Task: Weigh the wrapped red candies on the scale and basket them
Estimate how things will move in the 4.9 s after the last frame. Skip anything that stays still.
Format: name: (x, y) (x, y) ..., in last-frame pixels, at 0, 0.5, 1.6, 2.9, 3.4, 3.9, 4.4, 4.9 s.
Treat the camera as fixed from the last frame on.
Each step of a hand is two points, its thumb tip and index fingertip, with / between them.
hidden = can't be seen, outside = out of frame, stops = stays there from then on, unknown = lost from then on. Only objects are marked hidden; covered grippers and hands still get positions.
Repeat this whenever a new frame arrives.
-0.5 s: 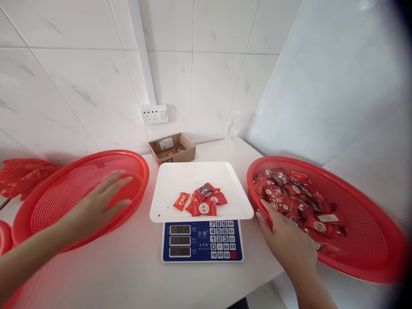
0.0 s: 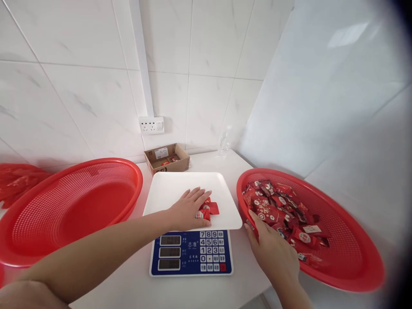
bunch of red wrapped candies: (200, 212) (191, 188) (103, 205) stops
small bunch of red wrapped candies: (211, 207) (211, 207) (216, 205) hidden hidden hidden hidden (73, 233)
handful of dark red wrapped candies: hidden hidden hidden hidden hidden (283, 209) (290, 202) (247, 185)
left hand: (211, 224)/(211, 194) (196, 191)/(195, 182) (219, 211)/(219, 202) unknown
right hand: (251, 222)/(251, 211) (252, 222)/(250, 212) (252, 224)/(248, 212) (271, 222)/(265, 206) (286, 218)/(286, 215) (273, 207)/(273, 205) (280, 197)/(282, 195) (235, 185)/(239, 176)

